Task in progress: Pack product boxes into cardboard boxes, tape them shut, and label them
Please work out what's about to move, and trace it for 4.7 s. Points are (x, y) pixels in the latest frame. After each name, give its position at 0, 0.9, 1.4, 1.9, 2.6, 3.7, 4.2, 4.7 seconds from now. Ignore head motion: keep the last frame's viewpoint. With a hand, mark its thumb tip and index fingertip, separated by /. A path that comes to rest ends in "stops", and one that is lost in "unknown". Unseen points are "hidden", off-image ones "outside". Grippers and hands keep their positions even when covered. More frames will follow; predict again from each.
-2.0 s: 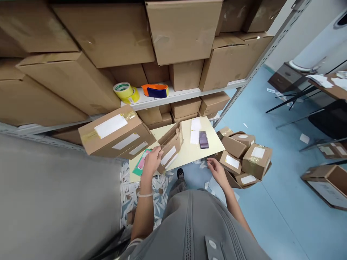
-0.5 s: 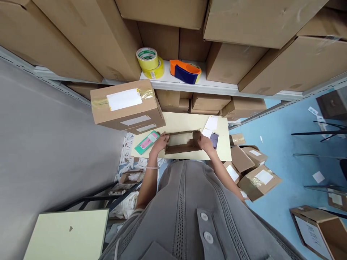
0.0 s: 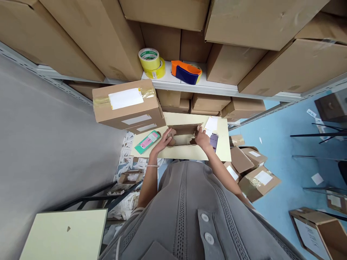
orange and blue tape dispenser: (187, 72) (187, 72) (187, 72) (187, 72) (187, 72) (192, 86) (197, 129) (194, 131)
left hand: (172, 137)/(172, 129) (171, 133)/(171, 128) (172, 132)/(169, 124) (170, 131)/(170, 133) (188, 141)/(189, 130) stops
right hand: (196, 136)/(201, 127) (199, 134)/(197, 132) (198, 133)/(204, 124) (199, 133)/(200, 127) (200, 131)/(201, 127) (199, 87)/(198, 93) (202, 120)/(205, 129) (199, 122)/(206, 129)

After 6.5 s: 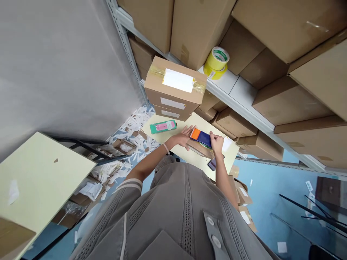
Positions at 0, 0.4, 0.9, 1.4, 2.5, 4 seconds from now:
orange and blue tape dispenser: (201, 138) (204, 138) (231, 159) (226, 157) (220, 158) (247, 108)
left hand: (190, 151)/(197, 130) (188, 146)/(201, 130) (188, 145)/(201, 131) (191, 149)/(204, 133) (196, 152)/(211, 143) (192, 152)/(206, 140)
right hand: (211, 131)/(212, 142) (213, 132)/(211, 142) (243, 156)/(239, 164) (237, 153)/(235, 159) (230, 154)/(229, 159) (257, 115)/(252, 115)

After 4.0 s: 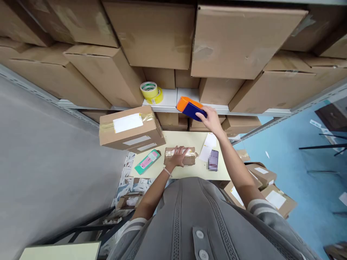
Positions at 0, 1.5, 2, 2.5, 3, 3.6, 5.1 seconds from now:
small brown cardboard box: (180, 155) (185, 157) (183, 155) (183, 161) (182, 162) (183, 163) (157, 259)
orange and blue tape dispenser: (191, 109) (182, 98) (182, 98) (182, 98) (182, 98) (182, 98) hidden
left hand: (183, 167)/(189, 149) (164, 155)/(169, 157) (159, 158)/(170, 158) (166, 160)/(167, 166) (170, 161)/(170, 162) unknown
right hand: (196, 112)/(197, 112) (205, 154)/(199, 155) (205, 160)/(205, 154) (198, 162)/(195, 161) (198, 161)/(198, 162) (197, 172)/(195, 154) (164, 234)/(149, 216)

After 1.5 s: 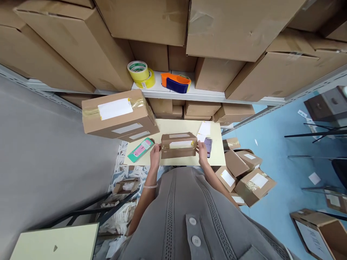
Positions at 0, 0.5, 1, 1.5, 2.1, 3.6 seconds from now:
small brown cardboard box: (178, 145) (176, 143) (177, 149) (176, 150) (177, 150) (151, 236)
left hand: (157, 143)/(162, 145) (153, 146)/(163, 146) (159, 148)/(161, 154) (163, 149)/(164, 150) unknown
right hand: (198, 142)/(193, 144) (198, 148)/(198, 142) (191, 149)/(189, 148) (192, 149)/(192, 150) (190, 159)/(189, 143) (158, 215)/(144, 200)

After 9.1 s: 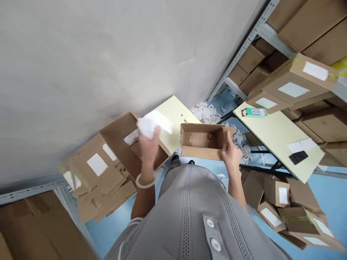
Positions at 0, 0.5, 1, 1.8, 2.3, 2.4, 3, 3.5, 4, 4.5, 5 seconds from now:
small brown cardboard box: (205, 141) (223, 151) (268, 163) (318, 136) (295, 129) (295, 128) (302, 126) (335, 118) (301, 126) stops
green and pink product box: (255, 112) (255, 112) (255, 112) (255, 112) (255, 112) (256, 112) (255, 113) (304, 117) (302, 127) (293, 128) (312, 124)
white packing paper: (155, 124) (219, 142) (249, 156) (288, 137) (278, 128) (278, 128) (278, 128) hidden hidden hidden hidden
left hand: (158, 129)/(155, 127) (230, 143)/(234, 134) (288, 157)/(296, 156) (320, 131)/(329, 125) (267, 115)/(264, 105) (260, 116)/(258, 106) (255, 115)/(254, 108) (298, 114)/(305, 107) (294, 124)/(300, 121) (288, 125)/(287, 125) (292, 118)/(294, 117)
right hand: (225, 147)/(229, 134) (243, 159)/(248, 144) (278, 178)/(285, 166) (320, 153)/(329, 149) (309, 140)/(314, 135) (309, 139)/(313, 134) (315, 136)/(317, 134) (345, 123)/(334, 120) (313, 134)/(309, 134) (298, 135)/(296, 135) (322, 143)/(320, 137)

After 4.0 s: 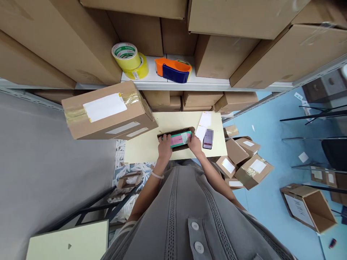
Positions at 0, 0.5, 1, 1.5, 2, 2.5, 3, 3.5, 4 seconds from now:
left hand: (169, 147)/(172, 136) (171, 141)/(173, 137) (158, 151)/(161, 143) (160, 145)/(165, 132) (164, 144)/(164, 130) (163, 144)/(160, 138) (164, 147)/(158, 139) (164, 149)/(162, 138) (162, 147)/(162, 135)
right hand: (191, 139)/(190, 136) (186, 142)/(187, 138) (202, 142)/(198, 134) (191, 144)/(189, 139) (186, 151)/(188, 133) (189, 139)/(188, 131) (181, 141)/(178, 132) (184, 145)/(183, 135) (186, 146)/(185, 136)

